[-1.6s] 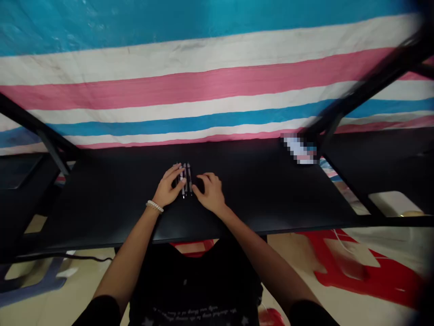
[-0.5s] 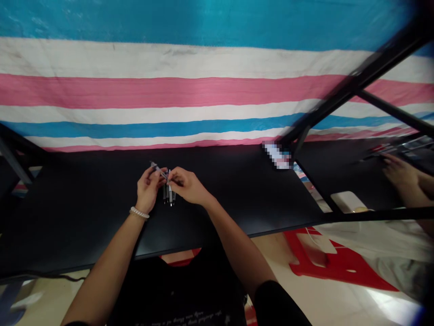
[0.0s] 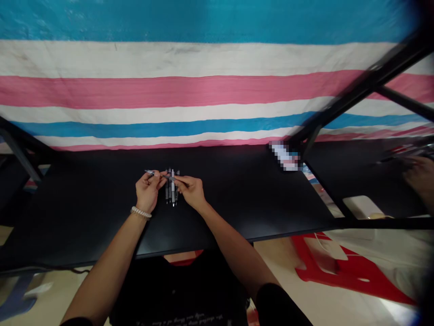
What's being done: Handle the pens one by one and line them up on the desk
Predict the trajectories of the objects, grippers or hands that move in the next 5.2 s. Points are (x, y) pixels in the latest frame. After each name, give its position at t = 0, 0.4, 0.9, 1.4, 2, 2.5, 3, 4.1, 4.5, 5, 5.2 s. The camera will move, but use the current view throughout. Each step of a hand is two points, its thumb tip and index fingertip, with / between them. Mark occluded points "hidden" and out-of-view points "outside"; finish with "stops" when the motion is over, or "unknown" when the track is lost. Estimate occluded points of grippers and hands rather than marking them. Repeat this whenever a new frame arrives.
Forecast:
dark gray click pen: (163, 176) (163, 175) (157, 174) (162, 176) (161, 177) (129, 191) (95, 178) (115, 186) stops
dark gray click pen: (177, 188) (177, 188) (177, 188) (177, 188) (177, 188) (177, 188) (178, 183) (163, 176) stops
left hand: (162, 171)/(159, 172) (159, 171)/(157, 173) (151, 170)/(150, 172) (159, 172)/(157, 173) (159, 172)/(157, 173) (105, 171)/(114, 189) (119, 182)/(97, 169) (157, 168)/(157, 170) (155, 167)/(156, 170) stops
right hand: (175, 179)/(172, 180) (174, 181)/(175, 178) (176, 179)/(176, 177) (173, 180)/(172, 177) (175, 179)/(177, 186) (180, 176)/(179, 183) (178, 189)/(178, 190) (178, 176)/(177, 179) (175, 183)/(176, 176) (177, 178)/(177, 177) (177, 179)/(177, 178)

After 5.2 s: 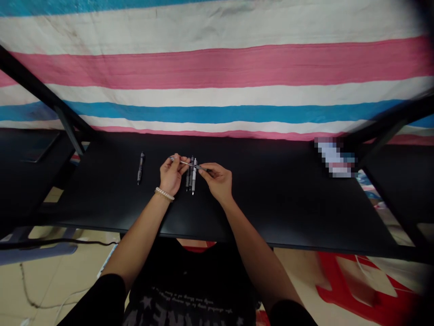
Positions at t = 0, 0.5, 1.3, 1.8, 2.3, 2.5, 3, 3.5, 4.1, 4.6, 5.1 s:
dark gray click pen: (186, 163) (187, 164) (167, 176) (114, 169) (127, 166) (130, 168) (131, 174) stops
white click pen: (194, 176) (194, 176) (194, 176) (194, 174) (201, 168) (202, 166) (186, 165) (188, 160) stops
left hand: (178, 152)/(178, 157) (178, 152)/(178, 157) (152, 151)/(161, 156) (106, 142)/(103, 147) (135, 167)/(128, 164) (136, 167)/(130, 166) (178, 157)/(178, 154) (181, 153)/(179, 154) (179, 154)/(179, 159) stops
right hand: (200, 169)/(200, 167) (198, 168)/(197, 170) (204, 164)/(200, 171) (192, 184)/(192, 185) (200, 180)/(197, 178) (201, 176)/(199, 174) (194, 174)/(192, 173) (203, 164)/(197, 173) (203, 170)/(196, 167) (197, 170)/(197, 164) (199, 168)/(196, 166)

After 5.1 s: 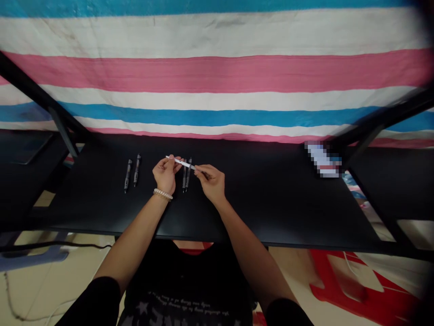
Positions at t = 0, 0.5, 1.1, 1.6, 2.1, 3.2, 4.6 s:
left hand: (174, 153)/(174, 161) (172, 154)/(173, 160) (165, 152)/(166, 160) (175, 156)/(175, 159) stops
right hand: (195, 169)/(193, 167) (192, 173)/(191, 165) (198, 169)/(195, 169) (196, 168)/(192, 170) (196, 168)/(193, 179) (193, 173)/(191, 171) (194, 169)/(193, 178)

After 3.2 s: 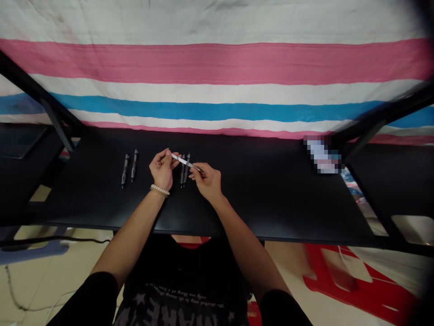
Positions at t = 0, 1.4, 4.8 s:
white click pen: (182, 161) (180, 160) (143, 159)
left hand: (171, 150)/(169, 150) (171, 149)/(170, 152) (146, 157)/(141, 153)

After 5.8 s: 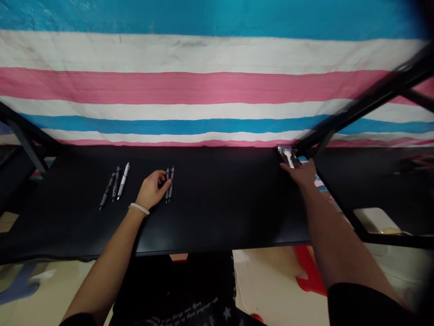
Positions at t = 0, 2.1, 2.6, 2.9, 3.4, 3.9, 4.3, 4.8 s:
dark gray click pen: (171, 183) hidden (169, 173) (168, 172) (165, 169) (162, 169) (167, 171) (167, 171)
left hand: (170, 180)/(167, 175) (188, 185)/(193, 182) (167, 165)/(168, 162) (164, 166)/(164, 168) (159, 164)/(160, 166) (153, 161)/(154, 164) (161, 164)/(162, 166) (160, 165)/(161, 167)
right hand: (281, 165)/(309, 159) (175, 190)/(173, 187) (175, 181)/(173, 179) (179, 176)/(177, 178) (176, 177)/(177, 172) (180, 177)/(179, 173) (177, 178)/(177, 176) (177, 177)/(178, 181)

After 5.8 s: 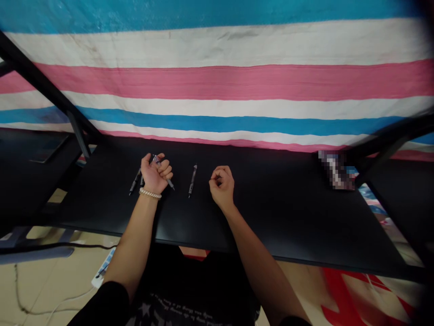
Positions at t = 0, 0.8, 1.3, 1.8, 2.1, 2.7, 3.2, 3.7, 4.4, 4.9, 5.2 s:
dark gray click pen: (193, 180) (193, 180) (192, 180) (195, 174) (193, 170) (193, 170) (192, 169) (188, 168) (192, 169) stops
left hand: (153, 153)/(160, 158) (168, 167)/(170, 163) (197, 178)/(195, 170) (196, 169)/(193, 170) (195, 168)/(191, 167) (192, 164)/(190, 166) (191, 164)/(189, 165) (182, 159)/(181, 165) (190, 163)/(187, 165) stops
right hand: (213, 181)/(212, 181) (210, 182)/(209, 182) (210, 182)/(209, 182) (208, 179)/(213, 181) (203, 172)/(200, 175) (201, 175)/(200, 174) (203, 175)/(200, 173) (208, 173)/(203, 174) (201, 176)/(201, 172) (200, 177)/(199, 177) (204, 174)/(201, 179)

